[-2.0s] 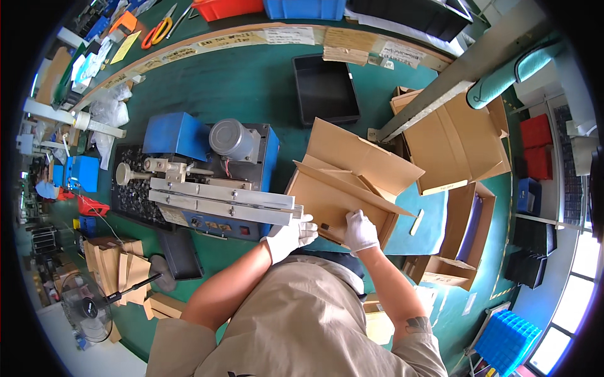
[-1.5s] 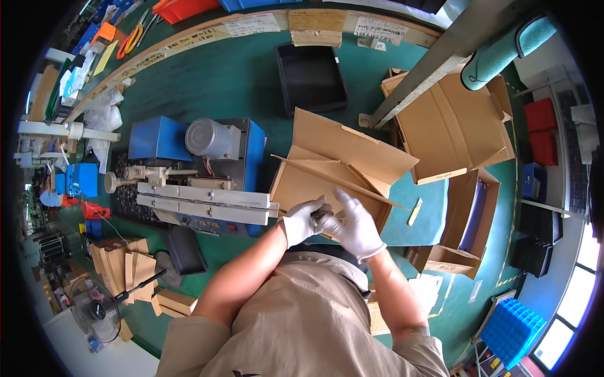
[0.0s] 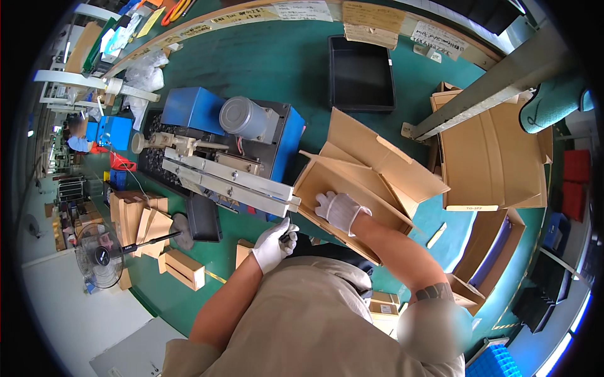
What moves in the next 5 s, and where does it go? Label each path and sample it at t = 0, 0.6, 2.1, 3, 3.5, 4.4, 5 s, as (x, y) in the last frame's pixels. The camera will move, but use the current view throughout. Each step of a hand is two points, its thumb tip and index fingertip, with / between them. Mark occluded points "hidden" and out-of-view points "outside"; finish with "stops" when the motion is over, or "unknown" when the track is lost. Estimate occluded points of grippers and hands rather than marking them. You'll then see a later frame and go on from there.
bunch of small dark components: (286, 236) (315, 222) (323, 223) (323, 223) (319, 232) (317, 222) (318, 224)
left hand: (285, 219)/(293, 229) (310, 204)/(322, 212) (324, 200)/(330, 217) (319, 200)/(337, 212) (324, 213)/(333, 229) (312, 203)/(329, 213) (318, 207)/(334, 215)
right hand: (332, 216)/(325, 210) (340, 219)/(348, 217) (343, 219)/(340, 210) (322, 230)/(322, 220) (335, 228)/(333, 218) (313, 207)/(299, 200) (320, 234)/(323, 227)

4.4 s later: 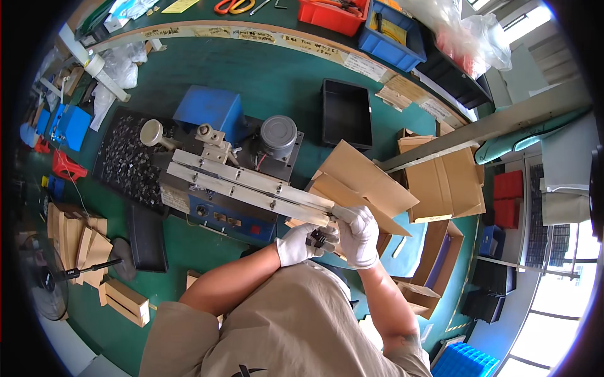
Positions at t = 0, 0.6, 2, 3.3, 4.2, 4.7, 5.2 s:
left hand: (318, 222)/(331, 230) (324, 224)/(337, 230) (321, 220)/(331, 227) (327, 226)/(333, 233) (335, 233)/(335, 242) (333, 229)/(333, 238) (319, 220)/(331, 230)
right hand: (341, 220)/(338, 212) (333, 246)/(336, 240) (348, 224)/(346, 214) (342, 236)/(342, 232) (334, 247)/(333, 233) (340, 240)/(340, 230) (350, 229)/(350, 221)

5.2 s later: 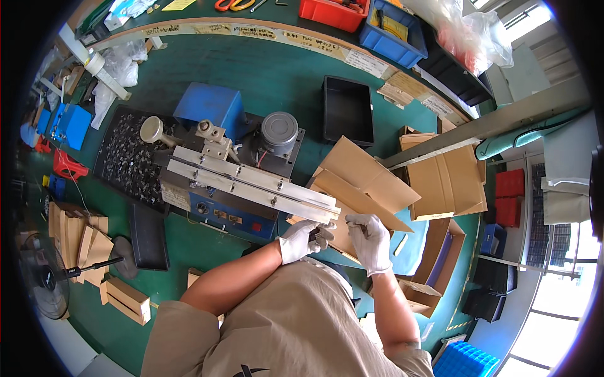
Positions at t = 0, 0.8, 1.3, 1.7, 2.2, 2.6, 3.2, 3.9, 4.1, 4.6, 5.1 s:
small dark component: hidden hidden hidden hidden hidden (325, 193) (325, 193) (325, 193) (325, 193) (320, 194) (325, 212)
left hand: (320, 217)/(332, 227) (318, 219)/(335, 221) (327, 231)/(336, 229) (326, 229)/(333, 226) (325, 235)/(334, 226) (326, 225)/(337, 229) (321, 221)/(333, 231) (326, 222)/(332, 227) (324, 223)/(330, 227) (299, 229)/(305, 232) (292, 229)/(296, 232)
right hand: (352, 226)/(351, 218) (340, 228)/(343, 215) (334, 238)/(334, 231) (352, 226)/(349, 219) (349, 221)/(340, 205) (345, 227)/(346, 213) (347, 227)/(348, 223) (351, 219)/(347, 200) (342, 217)/(336, 196) (327, 207)/(326, 198) (329, 212)/(328, 210)

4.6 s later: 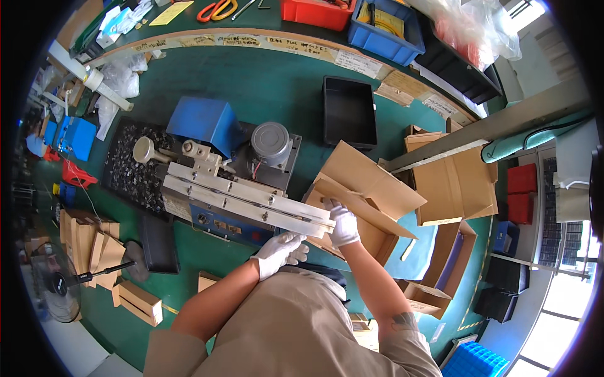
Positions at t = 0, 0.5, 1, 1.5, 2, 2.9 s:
small dark component: (324, 200) (329, 218) (332, 222) hidden hidden hidden
left hand: (300, 238)/(306, 240) (292, 237)/(297, 240) (306, 238)/(310, 242) (308, 236)/(308, 243) (306, 232)/(306, 239) (320, 230)/(309, 216)
right hand: (330, 213)/(328, 204) (331, 219)/(331, 217) (342, 225)/(342, 221) (331, 223)/(330, 221) (387, 249)/(399, 249) (394, 279)/(400, 273)

